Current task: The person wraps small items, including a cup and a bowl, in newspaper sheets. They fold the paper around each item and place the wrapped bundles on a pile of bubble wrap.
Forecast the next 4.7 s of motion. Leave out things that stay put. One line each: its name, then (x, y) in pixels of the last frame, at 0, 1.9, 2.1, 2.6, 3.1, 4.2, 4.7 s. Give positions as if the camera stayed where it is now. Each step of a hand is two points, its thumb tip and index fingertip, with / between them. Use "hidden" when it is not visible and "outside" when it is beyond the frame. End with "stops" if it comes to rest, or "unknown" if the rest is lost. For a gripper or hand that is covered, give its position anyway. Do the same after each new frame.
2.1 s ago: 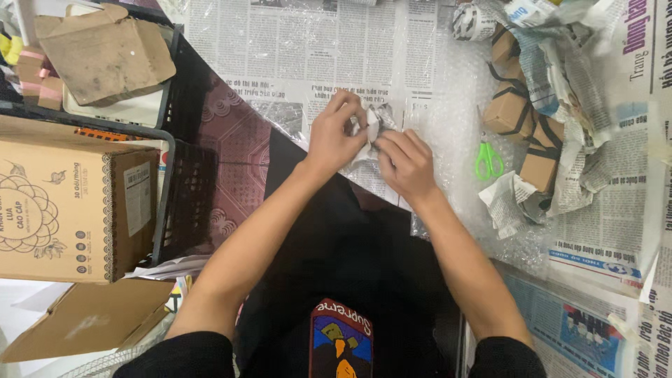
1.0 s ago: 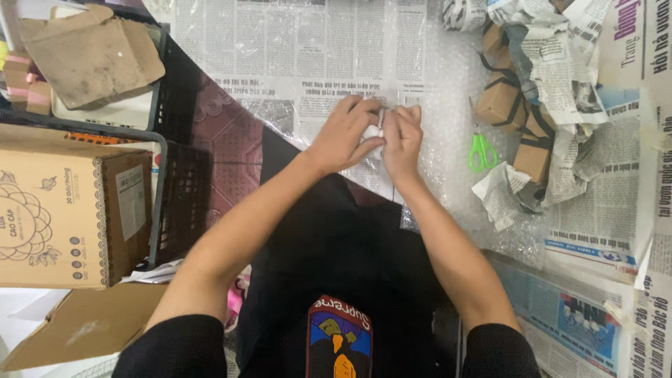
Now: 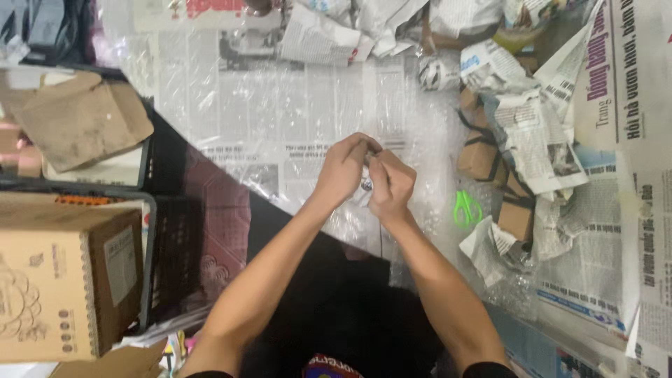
newspaper sheet with red SAIGON masthead: (323, 40) (328, 111) (317, 114) (306, 126) (299, 131) (321, 176) (340, 234)
brown ceramic cup: hidden (265, 25) (265, 25) (265, 25) (265, 25) (366, 110) (356, 179)
left hand: (360, 146)/(374, 149) (316, 167)/(311, 151) (309, 160)/(300, 149) (299, 159)/(274, 122) (312, 173)/(274, 130) (314, 217)/(309, 158) (349, 236)/(354, 199)

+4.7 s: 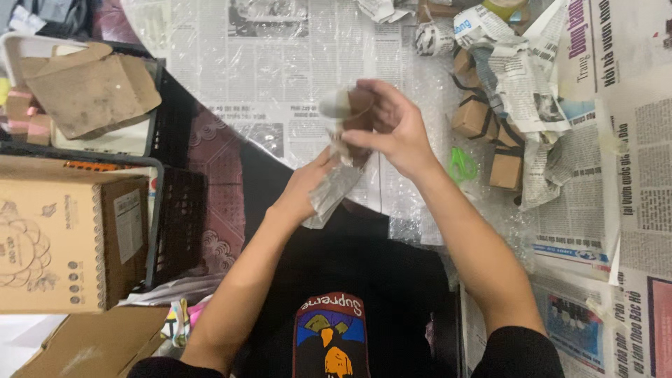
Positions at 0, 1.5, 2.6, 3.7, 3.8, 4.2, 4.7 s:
newspaper sheet with red SAIGON masthead: (336, 184) (367, 146) (352, 169) (355, 169) (355, 170) (355, 169) (360, 175)
brown ceramic cup: (350, 121) (355, 181) (348, 208) stops
small crumpled newspaper scrap: (461, 210) (461, 210) (461, 210) (455, 224) (468, 228) (557, 98) hidden
left hand: (345, 188)/(349, 153) (317, 187)/(299, 165) (329, 209)/(322, 198) (322, 208)/(322, 204) (322, 208)/(323, 203) (324, 211)/(325, 207) (341, 218)/(339, 208)
right hand: (351, 140)/(361, 84) (345, 204)/(346, 158) (397, 191)/(393, 168) (462, 251)/(459, 231) (484, 246)/(486, 231) (542, 128)/(577, 107) (379, 254)/(376, 243)

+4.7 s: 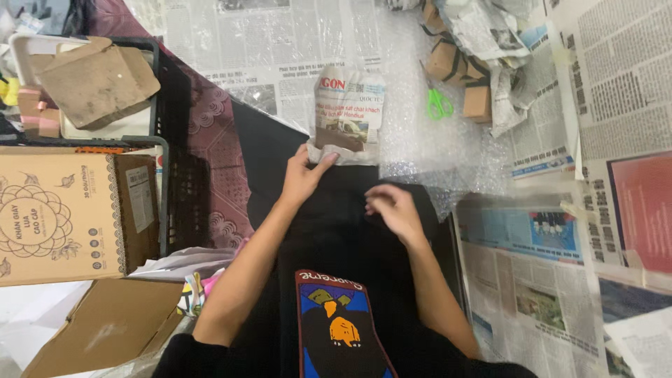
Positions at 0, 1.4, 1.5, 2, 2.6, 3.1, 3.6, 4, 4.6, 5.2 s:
newspaper sheet with red SAIGON masthead: (348, 116) (338, 143) (342, 141) (350, 140) (342, 163) (346, 152) (346, 165) (347, 168) (339, 174) (348, 155)
brown ceramic cup: (339, 139) (330, 157) (329, 156) (337, 149) hidden hidden hidden hidden hidden hidden
left hand: (333, 158)/(331, 150) (317, 167)/(311, 146) (320, 166)/(316, 152) (319, 165)/(318, 157) (326, 171)/(332, 152) (315, 158)/(332, 147) (328, 165)/(337, 155) (330, 168)/(340, 162) (337, 176)/(333, 162) (339, 140)/(342, 136)
right hand: (373, 194)/(370, 186) (353, 163)/(354, 143) (353, 163)/(354, 144) (356, 158)/(355, 141) (347, 164)/(344, 150) (350, 158)/(347, 147) (350, 161)/(345, 150) (351, 160)/(346, 150) (343, 165)/(341, 150) (360, 154)/(364, 144)

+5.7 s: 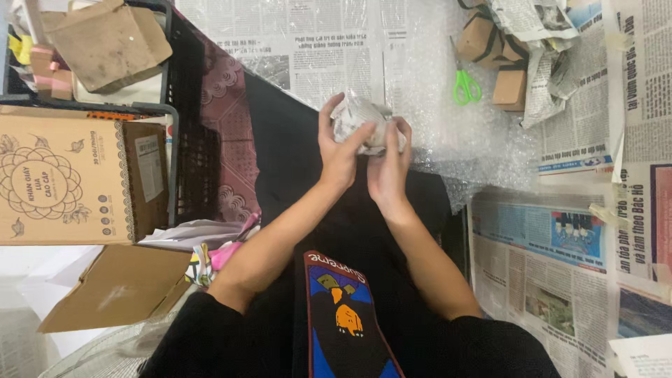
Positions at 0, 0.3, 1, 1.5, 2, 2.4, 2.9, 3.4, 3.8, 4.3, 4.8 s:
newspaper sheet with red SAIGON masthead: (361, 124) (358, 131) (349, 141) (349, 139) (349, 139) (355, 160) (319, 105) (363, 102) (362, 105) (361, 115) (350, 112)
newspaper sheet with blue headline and photo: (536, 19) (536, 19) outside outside (514, 49) (417, 83) (380, 65) (365, 93) (362, 94) (357, 94) (347, 85)
newspaper scrap with yellow panel and blue stripe: hidden hidden (544, 9) (509, 44) (450, 105) (442, 102) (433, 99) stops
left hand: (369, 128)/(342, 96) (349, 120)/(330, 104) (337, 124)/(327, 114) (337, 123)/(327, 114) (338, 125)/(328, 115) (352, 154)/(349, 136) (302, 92)/(297, 68) (353, 84)/(336, 63) (350, 83)/(332, 66) (353, 101)/(341, 88) (343, 92)/(335, 87)
right hand: (395, 127)/(392, 114) (396, 125)/(404, 107) outside (551, 30)/(573, 15) (564, 28)/(554, 28) (479, 41)/(489, 31) (397, 108)/(428, 77) (394, 128)/(408, 111) (400, 122)/(404, 110) (386, 120)/(390, 113) (366, 152)/(360, 104)

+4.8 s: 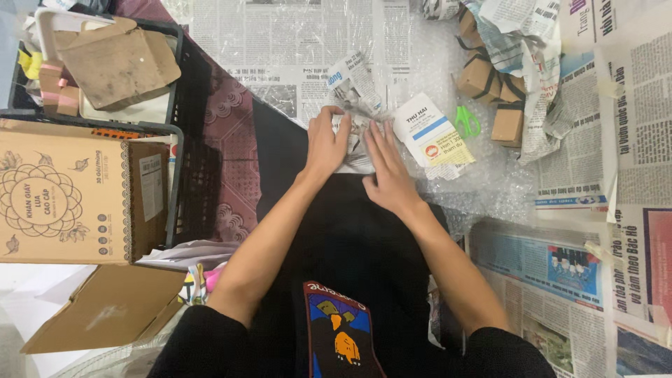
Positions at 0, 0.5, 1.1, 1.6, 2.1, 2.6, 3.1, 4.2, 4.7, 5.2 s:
newspaper sheet with blue headline and photo: (355, 118) (357, 111) (350, 111) (347, 109) (338, 130) (360, 155) (357, 142) (349, 166) (362, 171) (350, 168)
long newspaper strip with blue print: hidden hidden hidden hidden hidden (521, 5) (521, 5) (521, 5) (521, 5) outside
left hand: (349, 118)/(341, 112) (349, 110)/(340, 106) (344, 98)/(334, 103) (345, 152)/(351, 147) (349, 149)/(351, 129) (361, 163)/(365, 143) (353, 128)/(367, 127) (336, 155)/(349, 139) (356, 155)/(375, 157) (339, 150)/(358, 150)
right hand: (370, 175)/(365, 130) (368, 133)/(376, 121) (358, 115)/(362, 106) (375, 108)/(374, 117) (372, 130)/(369, 127) (375, 140)/(389, 108) (374, 147)/(370, 127) (356, 170)/(349, 148) (377, 163)/(368, 139) (487, 41)/(494, 30)

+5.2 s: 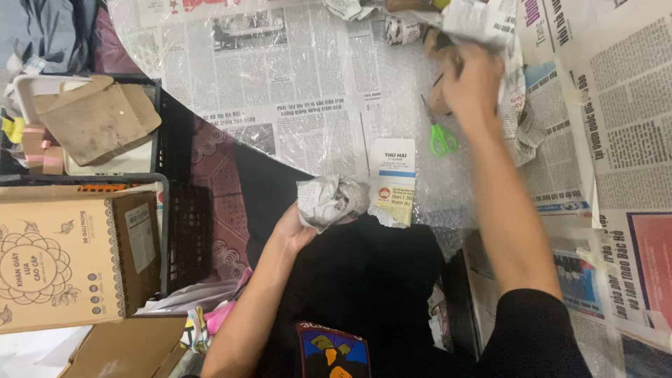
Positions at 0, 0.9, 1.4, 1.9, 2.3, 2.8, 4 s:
newspaper sheet with blue headline and photo: (331, 202) (357, 187) (356, 189) (352, 188) (353, 190) (354, 191) (327, 207)
long newspaper strip with blue print: (479, 21) (404, 104) (353, 111) stops
newspaper sheet with colour photos: (514, 105) (514, 105) (514, 105) (512, 89) (511, 78) (512, 74) (360, 150)
left hand: (317, 185)/(337, 182) (345, 186)/(348, 166) (344, 188)/(347, 168) (341, 188)/(345, 168) (340, 187)/(345, 169) (342, 189)/(345, 169) (325, 183)/(339, 174)
right hand: (450, 64)/(455, 52) (423, 117)/(426, 101) (456, 48)/(476, 46) (471, 55)/(514, 23) (519, 37)/(526, 27) (543, 35)/(544, 32) (384, 207)/(367, 203)

